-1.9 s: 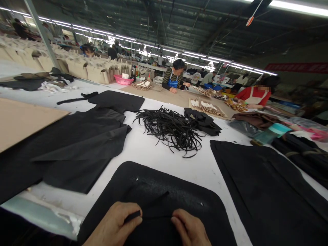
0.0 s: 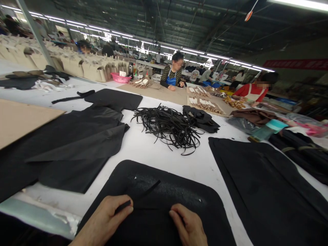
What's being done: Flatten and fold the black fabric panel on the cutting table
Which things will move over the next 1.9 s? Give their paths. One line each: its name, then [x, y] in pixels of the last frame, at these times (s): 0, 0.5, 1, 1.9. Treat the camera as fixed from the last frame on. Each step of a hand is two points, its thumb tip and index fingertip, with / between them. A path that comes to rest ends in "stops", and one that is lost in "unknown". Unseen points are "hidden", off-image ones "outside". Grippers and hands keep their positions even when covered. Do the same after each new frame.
thin black fabric strip: [149, 208] [149, 205] [150, 197] [151, 191]
left hand: [134, 205]/[129, 216] [133, 202]/[130, 213] [136, 200]/[138, 205] [132, 199]/[140, 200]

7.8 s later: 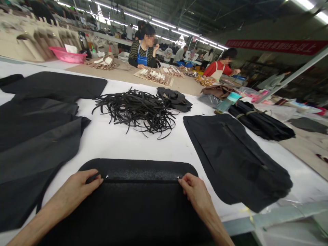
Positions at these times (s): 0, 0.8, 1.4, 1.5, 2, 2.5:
right hand: [181, 179]/[183, 188] [178, 179]/[184, 188] [178, 180]/[184, 188] [178, 180]/[184, 188] [180, 178]/[184, 185] [186, 183]/[179, 177]

